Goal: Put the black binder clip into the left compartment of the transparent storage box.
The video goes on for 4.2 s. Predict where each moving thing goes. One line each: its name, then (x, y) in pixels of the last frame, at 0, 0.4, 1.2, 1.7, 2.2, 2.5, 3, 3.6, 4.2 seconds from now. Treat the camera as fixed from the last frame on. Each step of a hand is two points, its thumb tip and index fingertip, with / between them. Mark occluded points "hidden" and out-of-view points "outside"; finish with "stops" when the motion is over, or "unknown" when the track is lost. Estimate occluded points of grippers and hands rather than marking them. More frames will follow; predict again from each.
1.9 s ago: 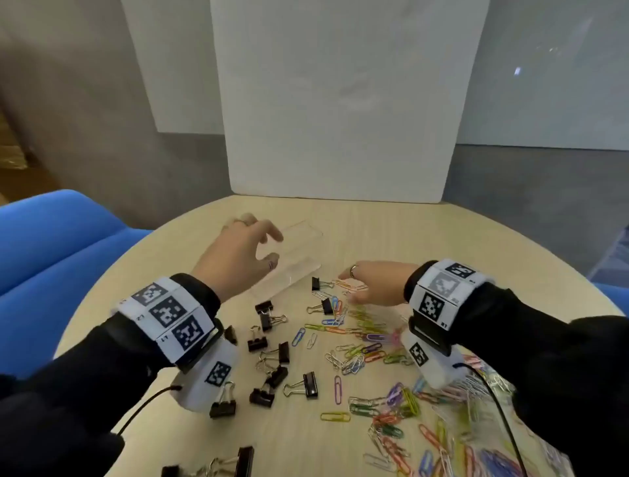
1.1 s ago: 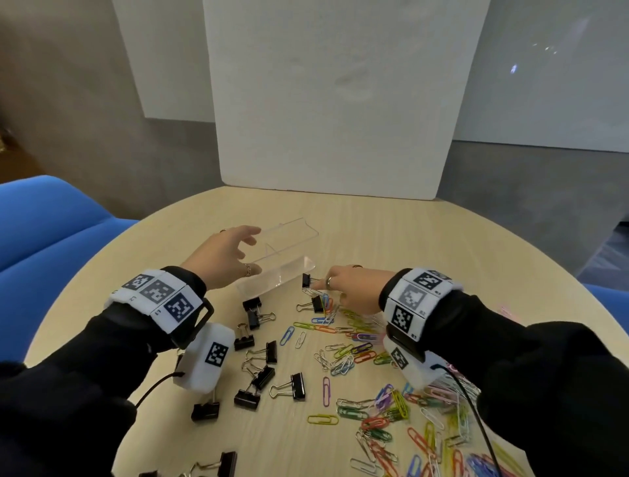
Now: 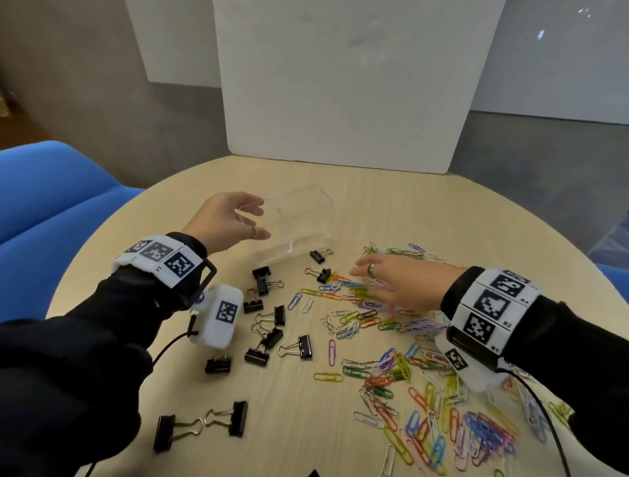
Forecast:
transparent storage box: (288, 224) (275, 218) (245, 228) (270, 287) (275, 356) (270, 360) (223, 342) (211, 343) (248, 324)
black binder clip: (313, 473) outside (212, 370) (212, 370) hidden hidden hidden hidden hidden
medium black binder clip: (302, 347) (302, 347) (265, 327) hidden hidden hidden hidden hidden hidden
pile of colored paper clips: (413, 354) (417, 312) (417, 312) (418, 345) (434, 351) (418, 382) (416, 378) (426, 354) (410, 376)
left hand: (272, 234)/(264, 201) (253, 230)/(245, 186) (221, 246)/(210, 199) (238, 308)/(236, 252) (246, 377)/(247, 316) (227, 394)/(234, 335) (182, 378)/(185, 320) (164, 374)/(181, 318) (219, 357)/(217, 304)
right hand: (367, 285)/(345, 272) outside (275, 330)/(265, 326) (357, 389)/(313, 364) (381, 388)/(352, 374) (357, 301)/(321, 294) (340, 305)/(299, 304) (311, 309)/(279, 320) (324, 301)/(309, 286)

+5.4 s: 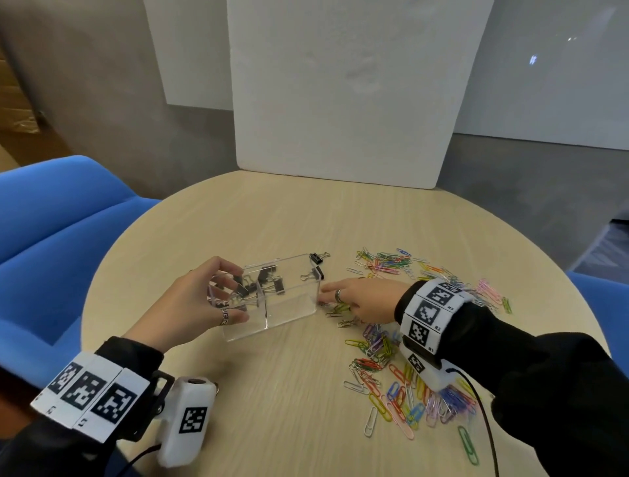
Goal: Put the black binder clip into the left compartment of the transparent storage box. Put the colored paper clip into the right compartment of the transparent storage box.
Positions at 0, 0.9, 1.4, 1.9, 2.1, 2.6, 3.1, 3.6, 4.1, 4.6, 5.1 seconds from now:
transparent storage box: (269, 296) (298, 273) (298, 273) (298, 273) (298, 273) (298, 273) (298, 273) (298, 273) (285, 287) (310, 290) (311, 292)
bunch of colored paper clips: hidden hidden hidden hidden hidden hidden hidden (402, 301) (385, 303) (397, 273) (335, 261)
blue paper clip: hidden hidden (410, 248) (410, 248) (410, 248) (404, 274) (408, 280) hidden hidden hidden hidden
pile of colored paper clips: (393, 349) (409, 347) (422, 337) (427, 346) (428, 345) (422, 344) (426, 348) (402, 362) stops
left hand: (249, 317)/(245, 275) (385, 293)/(381, 263) (378, 277)/(368, 257) (397, 292)/(400, 280) (390, 296)/(396, 271) (388, 301)/(402, 289) (403, 312)/(399, 298) (348, 256)/(354, 234) (270, 306)/(280, 251) (309, 304)/(317, 252) (310, 305)/(314, 258)
right hand: (353, 301)/(313, 294) (370, 259)/(362, 246) (419, 254)/(405, 243) (431, 284)/(411, 283) (442, 267)/(420, 259) (420, 282)/(402, 283) (436, 290)/(436, 294) (390, 316)/(386, 291) (375, 317)/(368, 302) (383, 280)/(379, 272) (324, 271)/(316, 258)

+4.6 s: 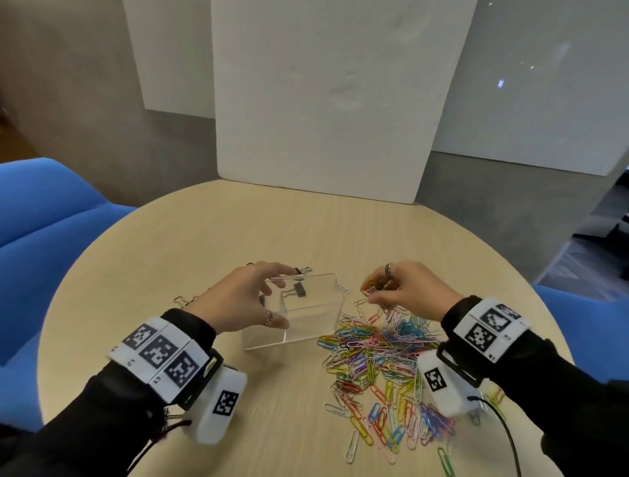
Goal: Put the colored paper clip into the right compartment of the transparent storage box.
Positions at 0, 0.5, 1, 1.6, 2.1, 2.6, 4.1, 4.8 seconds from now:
bunch of colored paper clips: (378, 290) (318, 279) (309, 326) (309, 326) (309, 326) (309, 326) hidden hidden
bunch of colored paper clips: hidden hidden hidden (357, 333) (368, 327) (350, 254) (309, 323) (309, 323)
right hand: (365, 298)/(361, 289) (306, 289)/(298, 275) (304, 298)/(301, 299) (345, 354)/(338, 323) (360, 334)/(359, 324) (334, 269)/(329, 263) (351, 287)/(339, 278) (466, 308)/(477, 311)

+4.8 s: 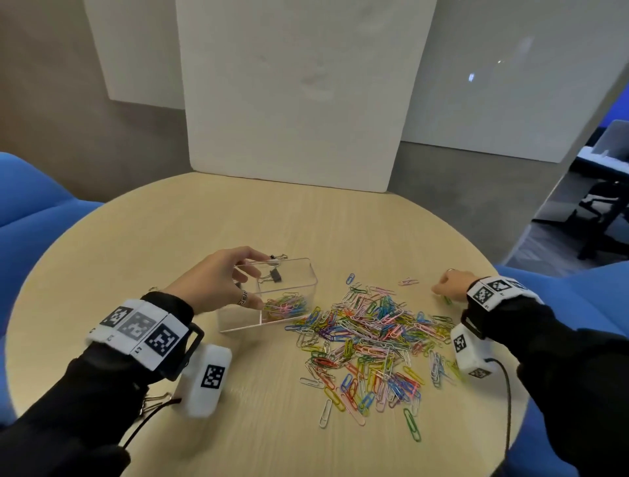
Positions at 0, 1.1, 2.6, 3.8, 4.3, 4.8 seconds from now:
transparent storage box: (268, 294) (265, 292) (246, 295) (237, 291) stops
bunch of colored paper clips: hidden hidden (267, 257) (254, 297) stops
pile of colored paper clips: (371, 346) (361, 352) (347, 358) stops
left hand: (265, 307)/(269, 260) (261, 303)/(265, 258) (241, 307)/(248, 259) (234, 302)/(238, 258) stops
right hand: (432, 285)/(442, 288) (353, 302)/(358, 295) (254, 274)/(249, 256) (329, 270)/(328, 269) (306, 316)/(304, 296) (311, 316)/(308, 312)

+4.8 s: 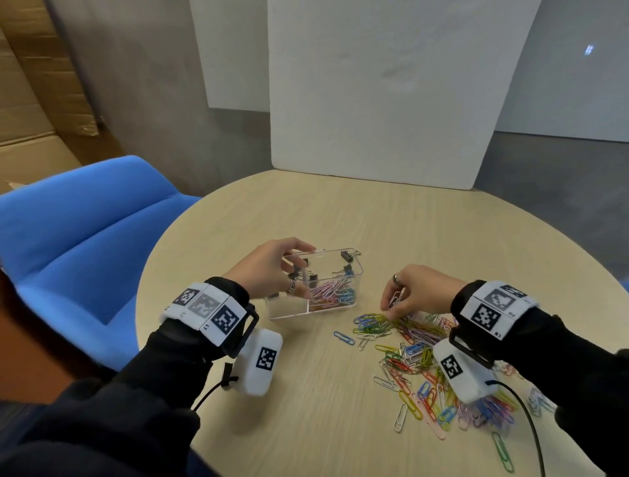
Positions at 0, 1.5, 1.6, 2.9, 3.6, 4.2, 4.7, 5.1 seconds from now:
bunch of colored paper clips: (396, 300) (329, 288) (329, 288) (329, 288) hidden hidden hidden hidden
bunch of colored paper clips: hidden hidden hidden (410, 324) (369, 238) (329, 285) (327, 297) (330, 292)
right hand: (385, 316)/(383, 311) (355, 320)/(353, 323) (377, 297)/(375, 300) (399, 341)/(394, 315) (352, 238)/(349, 226) (317, 263)/(323, 269) (312, 274)/(344, 293) (327, 251)/(329, 276)

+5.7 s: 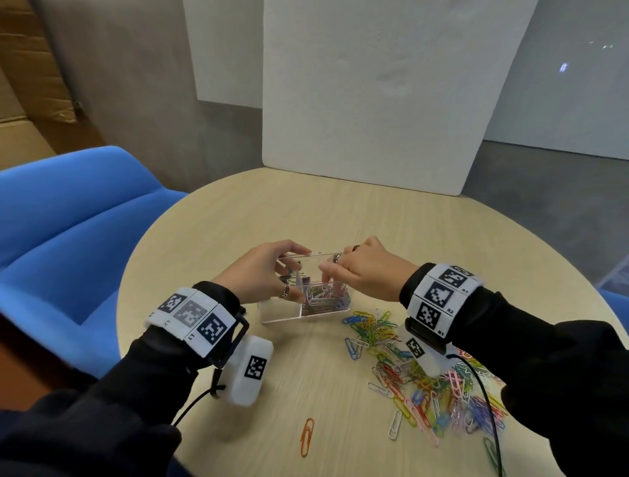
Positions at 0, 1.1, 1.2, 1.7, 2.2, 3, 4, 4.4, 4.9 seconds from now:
bunch of colored paper clips: hidden hidden hidden hidden (386, 332) (332, 250) (324, 287) stops
pile of colored paper clips: (428, 384) (428, 384) (428, 384) (428, 384) (428, 384) (428, 384) (428, 384) (413, 378) (412, 381)
right hand: (320, 262)/(324, 285) (308, 437)/(286, 418) (304, 446)/(287, 427) (361, 341)/(363, 335) (373, 342)/(376, 337) (324, 259)/(325, 255) (333, 247)/(330, 271) (354, 328)/(337, 320) (355, 364)/(343, 333)

